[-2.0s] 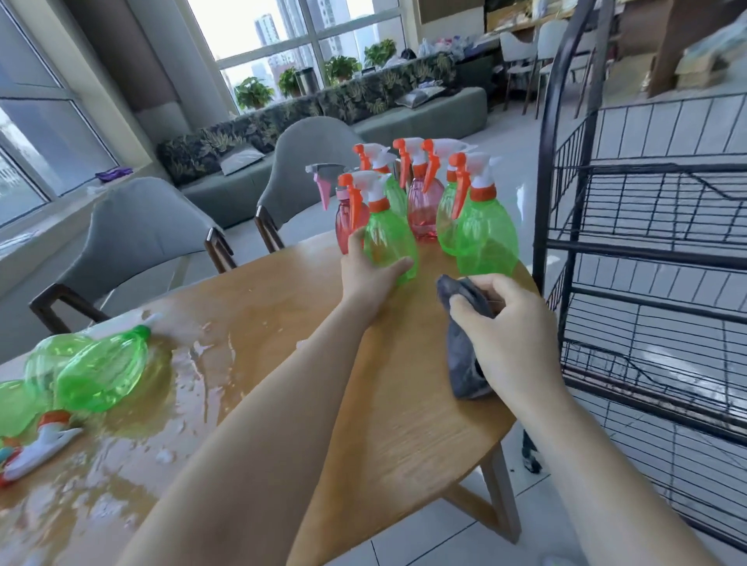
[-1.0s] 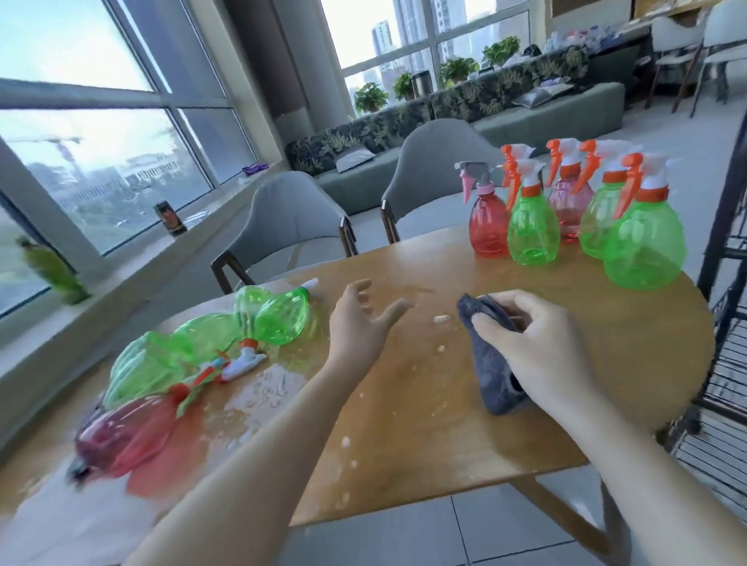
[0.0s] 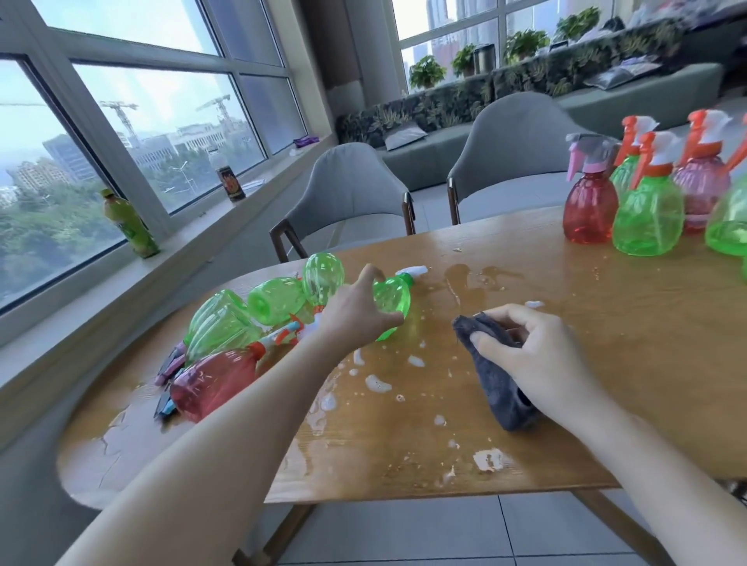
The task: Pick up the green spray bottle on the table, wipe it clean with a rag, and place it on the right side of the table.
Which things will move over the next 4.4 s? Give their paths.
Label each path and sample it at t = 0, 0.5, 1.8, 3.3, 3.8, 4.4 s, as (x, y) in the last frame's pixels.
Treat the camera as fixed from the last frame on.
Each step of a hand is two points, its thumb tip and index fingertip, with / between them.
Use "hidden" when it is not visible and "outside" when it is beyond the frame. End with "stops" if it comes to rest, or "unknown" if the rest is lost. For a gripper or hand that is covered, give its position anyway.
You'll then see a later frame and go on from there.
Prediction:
green spray bottle with green trigger: (389, 302) (437, 342) (383, 347) (451, 359) (447, 359) (454, 359)
dark gray rag: (497, 372) (544, 397) (534, 405) (504, 381) (496, 395) (473, 408)
left hand: (399, 317)/(381, 284) (444, 382)/(429, 309) (438, 385)/(374, 317) (467, 399)/(446, 315) (462, 372)/(437, 318) (452, 374)/(445, 323)
right hand: (474, 337)/(473, 326) (524, 356)/(524, 343) (507, 364)/(509, 351) (489, 378)/(477, 358) (489, 394)/(475, 372) (485, 402)/(468, 384)

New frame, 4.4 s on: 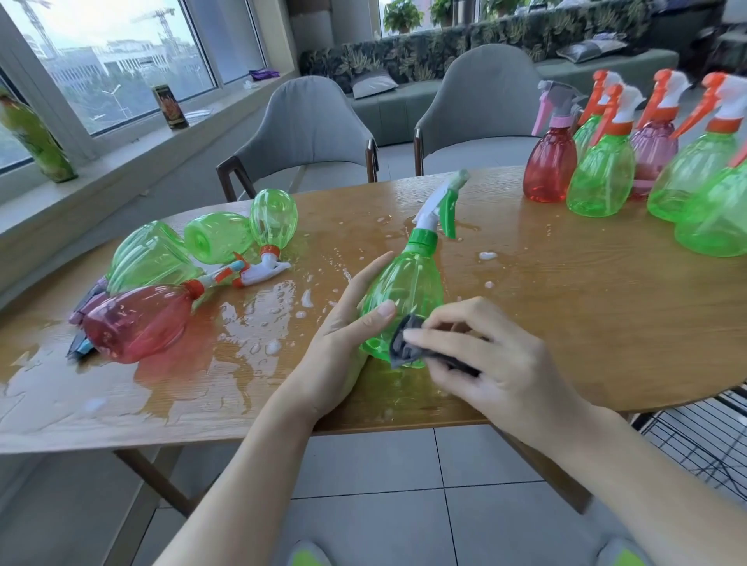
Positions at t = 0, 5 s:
green spray bottle with green trigger: (405, 298) (406, 315)
dark gray rag: (420, 344) (459, 324)
left hand: (402, 312)/(400, 262) (408, 307)/(414, 270)
right hand: (433, 338)/(417, 321) (440, 302)/(467, 287)

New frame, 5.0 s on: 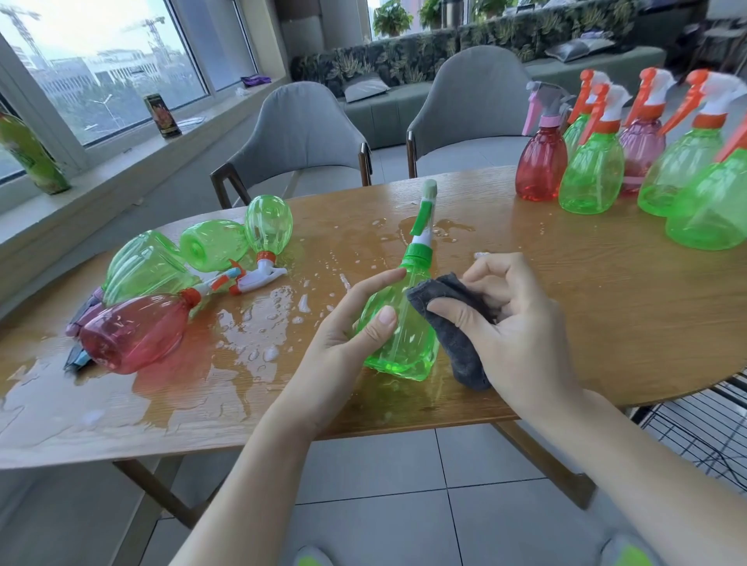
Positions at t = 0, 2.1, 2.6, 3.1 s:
green spray bottle with green trigger: (403, 317) (388, 314) (387, 328) (386, 327)
dark gray rag: (455, 324) (410, 337) (434, 311) (440, 315)
left hand: (404, 310)/(409, 273) (384, 301)/(390, 265) (381, 320)/(385, 281) (364, 320)/(391, 289)
right hand: (435, 303)/(461, 288) (402, 346)/(403, 334) (419, 305)/(417, 288) (429, 310)/(428, 293)

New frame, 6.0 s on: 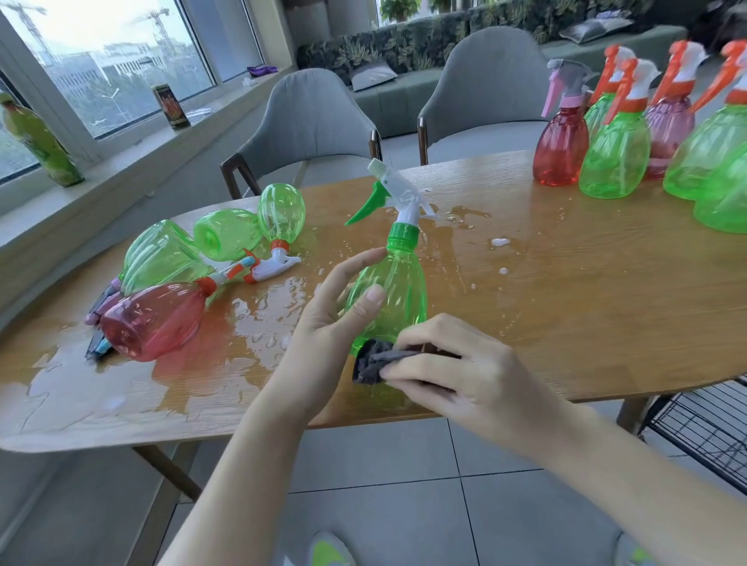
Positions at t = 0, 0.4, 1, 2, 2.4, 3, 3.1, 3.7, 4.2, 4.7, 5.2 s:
green spray bottle with green trigger: hidden hidden (391, 310) (453, 314) (445, 311) (435, 299) (438, 310) (443, 310) (470, 302) (502, 317) (516, 297)
dark gray rag: hidden hidden (445, 293) (519, 284) (504, 292) (449, 326) (477, 295) (500, 302) (494, 351) (570, 315) (555, 355)

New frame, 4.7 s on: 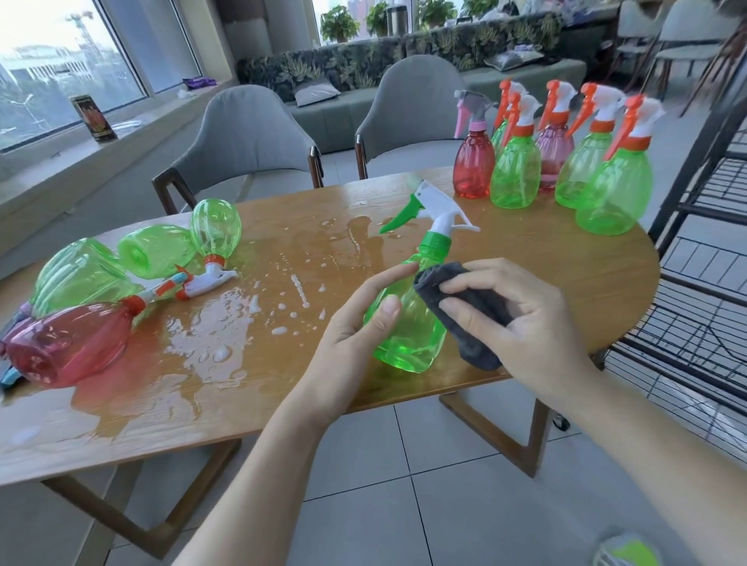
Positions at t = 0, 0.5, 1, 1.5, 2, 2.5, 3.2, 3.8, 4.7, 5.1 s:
green spray bottle with green trigger: (411, 314) (423, 296) (429, 306) (425, 305) (426, 297) (420, 310) (420, 294) (410, 310) (401, 309) (401, 304)
dark gray rag: (463, 308) (453, 343) (484, 290) (478, 296) (433, 324) (474, 300) (421, 341) (465, 304) (459, 290) (446, 306)
left hand: (401, 299)/(417, 271) (410, 292)/(424, 261) (409, 301)/(419, 271) (425, 292)/(424, 255) (411, 284)/(425, 258) (403, 300)/(426, 269) (406, 287)/(421, 261) (388, 303)/(415, 274) (373, 304)/(398, 271) (394, 286)/(401, 254)
right hand: (450, 304)/(446, 289) (444, 344)/(440, 333) (469, 285)/(468, 270) (466, 290)/(464, 274) (442, 327)/(436, 318) (462, 296)/(458, 280) (436, 339)/(428, 334) (457, 299)/(451, 284) (451, 288)/(447, 274) (439, 301)/(433, 289)

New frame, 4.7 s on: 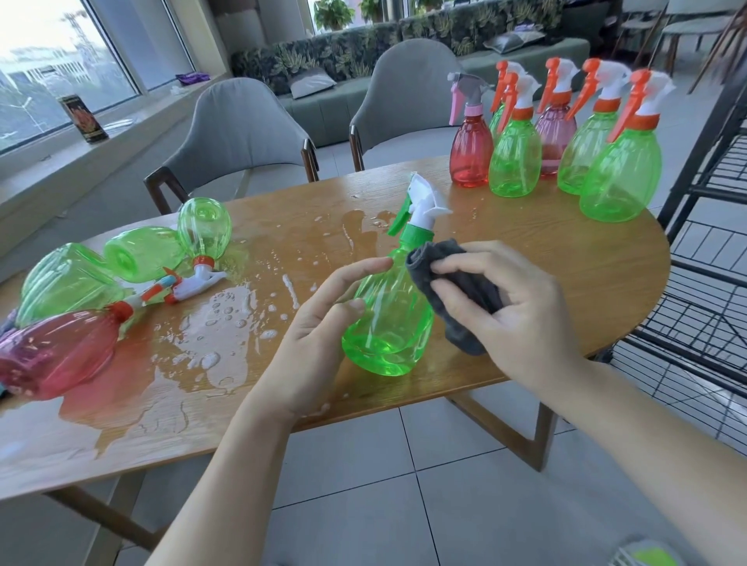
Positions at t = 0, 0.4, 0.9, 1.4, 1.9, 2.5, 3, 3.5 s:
green spray bottle with green trigger: (392, 310) (391, 305) (389, 306) (385, 306) (383, 296) (375, 306) (373, 293) (378, 308)
dark gray rag: (453, 288) (439, 306) (429, 298) (441, 293) (394, 330) (427, 294) (375, 339) (428, 307)
left hand: (362, 305)/(388, 270) (383, 286)/(391, 251) (378, 292)/(387, 255) (360, 294)/(393, 265) (365, 284)/(382, 257) (367, 296)/(384, 257) (360, 285)/(373, 252) (368, 294)/(377, 259)
right hand: (444, 287)/(439, 272) (431, 300)/(425, 288) (429, 295)/(424, 283) (429, 290)/(425, 277) (407, 330)/(398, 324) (417, 292)/(412, 279) (394, 336)/(383, 331) (426, 296)/(421, 285)

